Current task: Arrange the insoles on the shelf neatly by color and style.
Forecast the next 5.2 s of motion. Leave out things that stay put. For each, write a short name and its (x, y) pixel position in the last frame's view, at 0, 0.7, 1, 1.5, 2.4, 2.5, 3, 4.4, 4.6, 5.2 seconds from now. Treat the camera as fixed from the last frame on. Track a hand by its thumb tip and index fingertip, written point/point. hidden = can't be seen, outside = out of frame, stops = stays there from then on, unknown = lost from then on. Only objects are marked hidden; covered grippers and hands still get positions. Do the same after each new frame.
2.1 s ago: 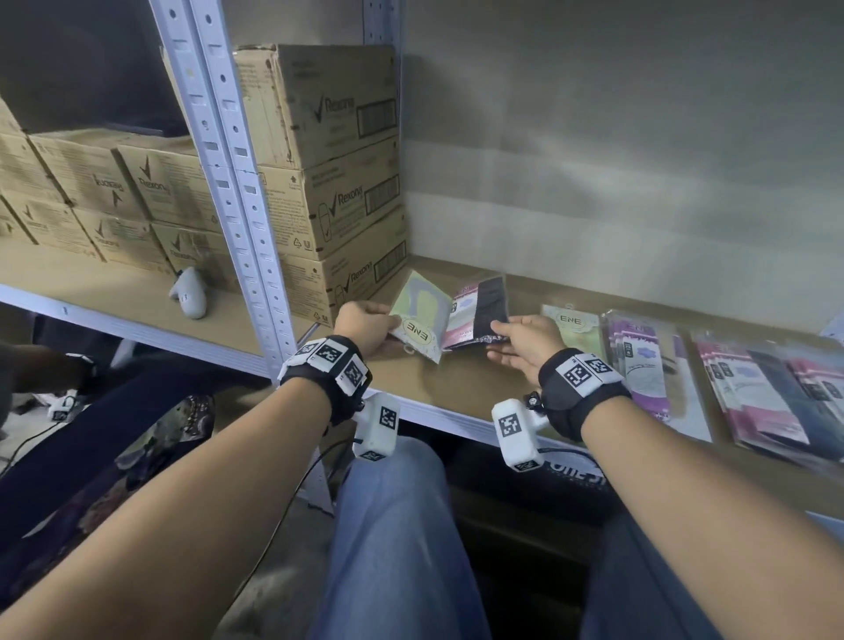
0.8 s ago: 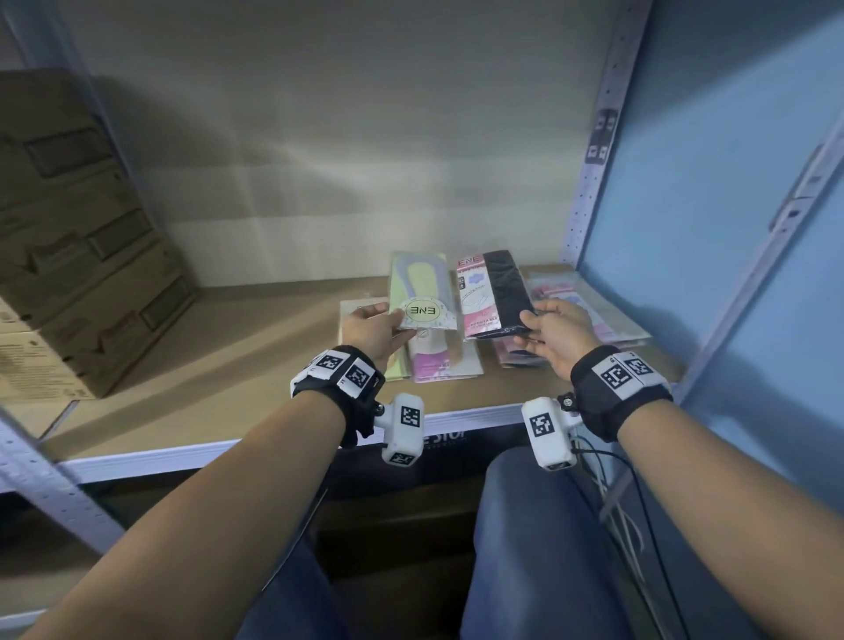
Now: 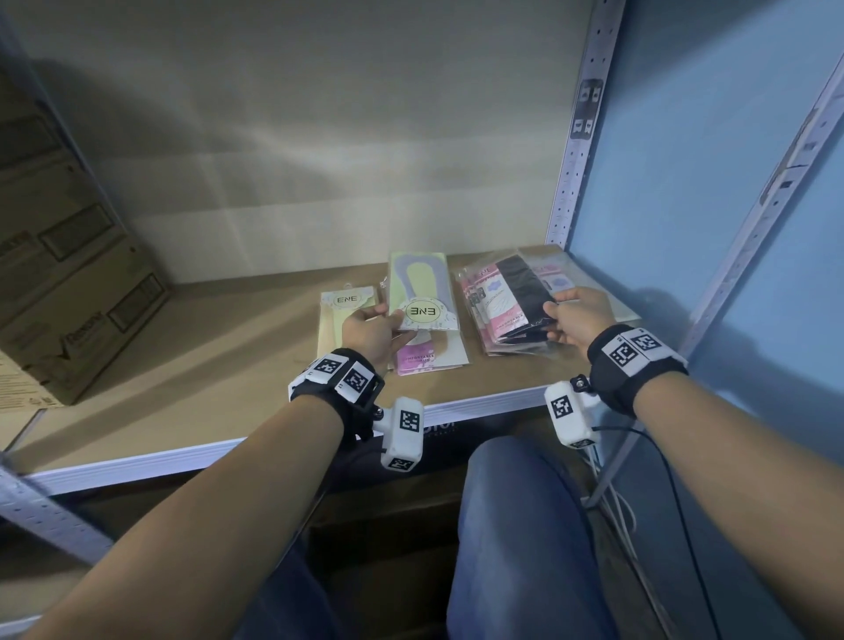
green and lilac insole pack: (421, 290) (426, 289) (423, 279) (420, 329) (374, 298) (372, 295) (359, 303) (345, 326) stops
black insole pack with pink label: (509, 296) (497, 301) stops
stack of green insole packs: (343, 318) (343, 318) (343, 318) (343, 318) (343, 318) (343, 318) (343, 318) (340, 338) stops
left hand: (400, 317)/(389, 312) (405, 319)/(394, 313) (404, 315)/(391, 307) (339, 299)/(331, 288) (343, 328)/(340, 327) (347, 330)/(343, 327) (347, 334)/(329, 323) (336, 384)/(331, 348) (334, 382)/(330, 347) (327, 380)/(324, 346)
right hand: (546, 308)/(549, 298) (518, 299)/(519, 299) (459, 302)/(463, 298) (480, 311)/(462, 304) (438, 316)/(436, 308) (418, 328)/(418, 317) (392, 333)/(397, 321) (370, 370)/(375, 349) (374, 371)/(374, 345) (363, 375)/(363, 349)

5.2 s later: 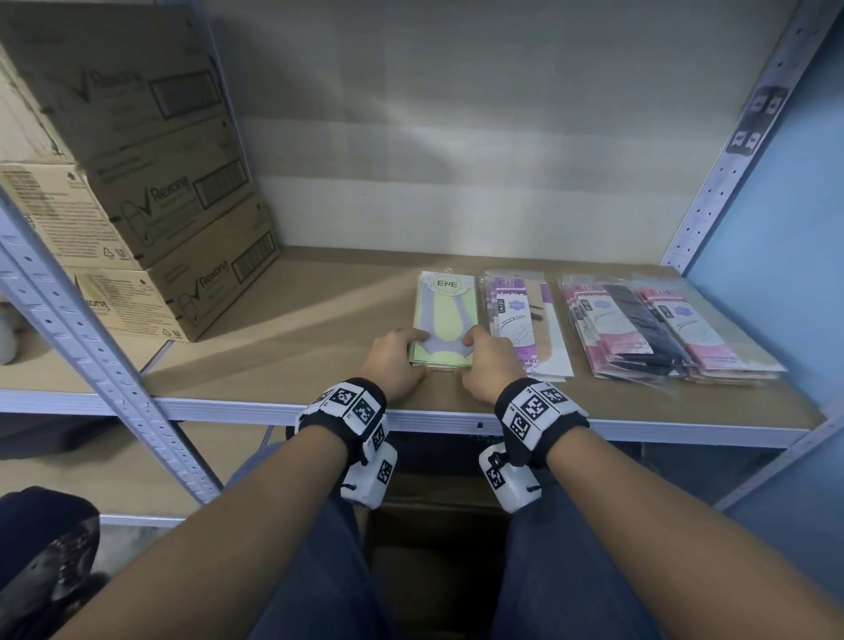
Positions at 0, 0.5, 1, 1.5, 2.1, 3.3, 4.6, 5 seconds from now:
green and lilac insole pack: (446, 317) (410, 318) (368, 309) stops
stack of green insole packs: (446, 329) (410, 330) (366, 321) stops
stack of purple-label insole packs: (525, 323) (525, 323) (525, 323) (525, 323) (522, 313) (510, 314) (467, 309) (468, 310)
left hand: (425, 368)/(426, 333) (392, 370)/(392, 334) (341, 361)/(344, 326) (334, 355)/(339, 320) (459, 365)/(464, 322) (499, 362)/(500, 335) (460, 343)/(459, 313) (550, 339)/(552, 301)
right hand: (463, 370)/(465, 344) (421, 368)/(430, 341) (381, 357)/(384, 333) (382, 353)/(380, 327) (495, 345)/(497, 320) (531, 371)/(522, 345) (506, 343)/(506, 309) (606, 337)/(608, 305)

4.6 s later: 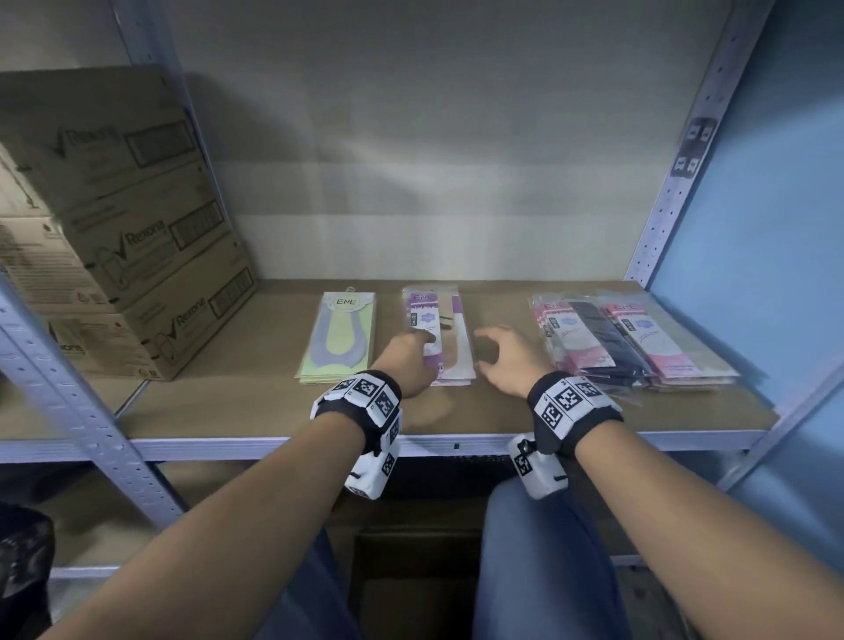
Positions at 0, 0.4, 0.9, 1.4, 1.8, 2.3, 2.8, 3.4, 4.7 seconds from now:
black insole pack with pink label: (585, 338) (585, 338) (586, 335) (580, 336) (567, 334) (520, 326) stops
stack of black insole packs: (588, 347) (588, 347) (587, 344) (580, 346) (568, 343) (522, 335) stops
stack of pink-label beige insole packs: (665, 340) (665, 340) (665, 340) (665, 340) (665, 340) (665, 340) (665, 340) (643, 333) (630, 334)
left hand: (433, 366)/(430, 337) (516, 357)/(516, 321) (591, 391)/(591, 352) (579, 386)/(581, 362) (569, 380)/(567, 359) (521, 370)/(522, 348) (516, 373)/(521, 343) (608, 366)/(615, 331) (654, 383)/(647, 355)
right hand: (476, 363)/(475, 331) (568, 352)/(569, 322) (614, 391)/(611, 358) (605, 400)/(602, 359) (587, 396)/(587, 356) (541, 386)/(539, 350) (540, 381)/(538, 344) (664, 374)/(661, 344) (666, 390)/(673, 360)

